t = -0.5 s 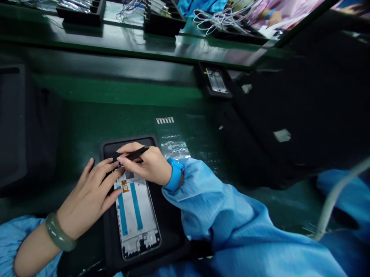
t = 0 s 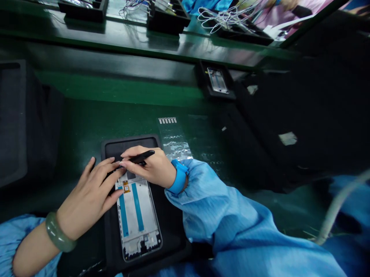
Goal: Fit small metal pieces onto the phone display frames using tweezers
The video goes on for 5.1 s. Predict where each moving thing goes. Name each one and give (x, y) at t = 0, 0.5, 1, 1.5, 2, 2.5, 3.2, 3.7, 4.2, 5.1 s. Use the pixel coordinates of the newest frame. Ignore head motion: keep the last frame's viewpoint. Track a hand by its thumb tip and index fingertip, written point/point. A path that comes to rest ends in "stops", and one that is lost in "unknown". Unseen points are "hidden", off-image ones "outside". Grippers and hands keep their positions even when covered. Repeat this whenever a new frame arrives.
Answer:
black tweezers: (138, 158) (137, 160) (138, 164) (141, 160) (139, 161) (139, 162) (137, 167) (132, 166) (141, 153) (132, 157)
left hand: (120, 190)/(125, 170) (121, 191)/(125, 170) (121, 191)/(124, 171) (121, 192)/(124, 169) (121, 191)/(124, 169) (121, 190)/(124, 169) (120, 190)/(123, 170) (117, 170)/(116, 169) (118, 168)/(116, 169) (117, 171)/(118, 164)
right hand: (122, 164)/(121, 156) (122, 164)/(121, 158) (122, 169)/(121, 166) (124, 164)/(123, 160) (123, 167)/(122, 162) (122, 167)/(122, 163) (121, 169)/(121, 166) (118, 173)/(118, 166) (125, 160)/(124, 153) (120, 163)/(117, 156)

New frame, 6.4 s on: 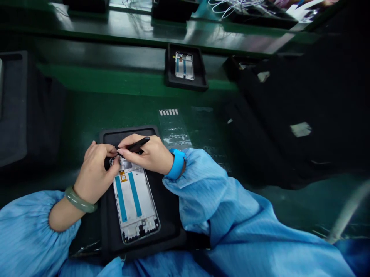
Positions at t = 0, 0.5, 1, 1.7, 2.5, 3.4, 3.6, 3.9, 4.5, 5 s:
left hand: (117, 158)/(116, 154) (117, 157)/(117, 154) (118, 158)/(118, 154) (118, 158)/(118, 153) (118, 158)/(118, 154) (120, 164)/(118, 154) stops
right hand: (121, 151)/(119, 148) (121, 151)/(121, 148) (120, 155)/(119, 152) (119, 156)/(119, 154) (120, 154)/(120, 151) (120, 147)/(120, 143) (120, 148)/(119, 144) (119, 148)/(118, 143) (119, 146)/(116, 139) (117, 149)/(113, 138)

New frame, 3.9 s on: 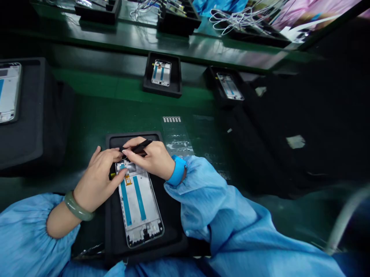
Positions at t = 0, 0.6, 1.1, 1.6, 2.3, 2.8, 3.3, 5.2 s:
black tweezers: (138, 148) (137, 145) (135, 147) (138, 153) (149, 108) (119, 51) (162, 87) (208, 150)
black tray with phone display frame: (142, 197) (142, 197) (142, 197) (142, 197) (145, 166) (77, 51) (32, 38) (32, 38)
left hand: (124, 169)/(123, 156) (124, 169)/(122, 152) (124, 169)/(122, 152) (124, 171)/(126, 165) (108, 165)/(109, 149) (106, 160)/(100, 138) (113, 162)/(113, 146) (169, 158)/(167, 134)
right hand: (125, 151)/(124, 147) (126, 150)/(122, 143) (123, 152)/(120, 142) (128, 153)/(124, 150) (152, 109)/(147, 107) (117, 54)/(125, 60) (159, 96)/(157, 85) (184, 144)/(178, 119)

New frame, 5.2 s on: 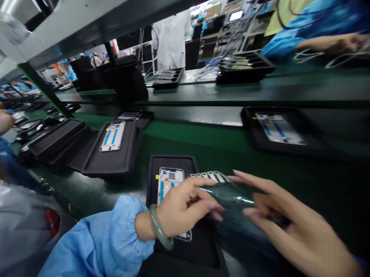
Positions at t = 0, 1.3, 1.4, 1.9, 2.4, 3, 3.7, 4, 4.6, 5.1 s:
black tweezers: (277, 219) (258, 219) (259, 220) (249, 211) (249, 209) (259, 217) (322, 181) (303, 180) (289, 178) (286, 177)
clear plastic sheet with metal pieces: (234, 202) (235, 244) (239, 249) (234, 243) (228, 240) (219, 227) (268, 256) (245, 193) stops
left hand: (218, 209)/(217, 184) (200, 208)/(198, 202) (202, 211)/(201, 207) (202, 207)/(203, 210) (197, 203)/(200, 209) (196, 196)/(181, 173) outside/(244, 242) (257, 255)/(257, 226) (243, 200)/(250, 191) (243, 200)/(250, 191)
right hand: (239, 201)/(232, 172) (217, 212)/(212, 206) (217, 214)/(211, 208) (214, 206)/(210, 211) (213, 210)/(204, 204) (224, 217)/(211, 176) (289, 176)/(275, 178) (276, 167)/(276, 174) (266, 168)/(269, 174) (264, 166)/(267, 172)

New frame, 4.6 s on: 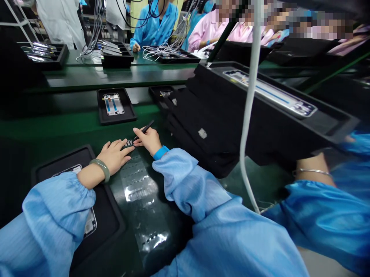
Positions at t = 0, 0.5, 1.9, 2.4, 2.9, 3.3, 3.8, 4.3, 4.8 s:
black tweezers: (144, 130) (143, 130) (92, 142) (87, 156) (88, 160) (88, 160) (88, 154) (87, 159) (80, 170)
small metal piece: (132, 142) (132, 142) (67, 158) (72, 179) (74, 181) (74, 181) hidden hidden hidden
left hand: (129, 156)/(133, 148) (129, 157)/(133, 148) (74, 191)/(66, 168) (75, 201)/(74, 189) (74, 201)/(74, 190) (76, 203)/(79, 185) stops
right hand: (134, 129)/(137, 132) (133, 128)/(137, 131) (77, 143)/(80, 145) (68, 165)/(76, 160) (71, 168)/(75, 165) (71, 168)/(74, 166) (70, 160)/(75, 155) (72, 167)/(72, 160) (68, 174)/(64, 169)

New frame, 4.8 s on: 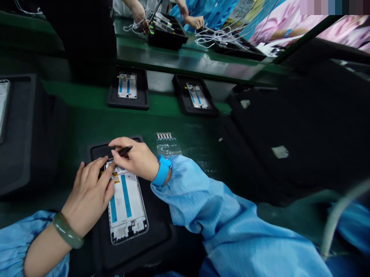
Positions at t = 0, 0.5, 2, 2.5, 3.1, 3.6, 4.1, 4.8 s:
black tweezers: (123, 152) (129, 144) (123, 147) (130, 135) (143, 121) (171, 91) (188, 126) (182, 126)
black tray with phone display frame: (128, 200) (128, 200) (128, 200) (127, 203) (124, 167) (133, 79) stops
black tray with phone display frame: (128, 87) (128, 87) (128, 87) (128, 87) (104, 79) (108, 130) (116, 166) (123, 200)
left hand: (112, 181)/(114, 163) (112, 181)/(116, 163) (112, 179)/(114, 161) (113, 143)/(111, 125) (109, 95)/(109, 92) (109, 169)/(120, 155) unknown
right hand: (112, 153)/(108, 147) (116, 147)/(115, 143) (113, 149)/(110, 144) (135, 135)/(128, 129) (146, 123)/(142, 121) (164, 91)/(158, 100) (176, 123)/(178, 126) (171, 123)/(173, 127)

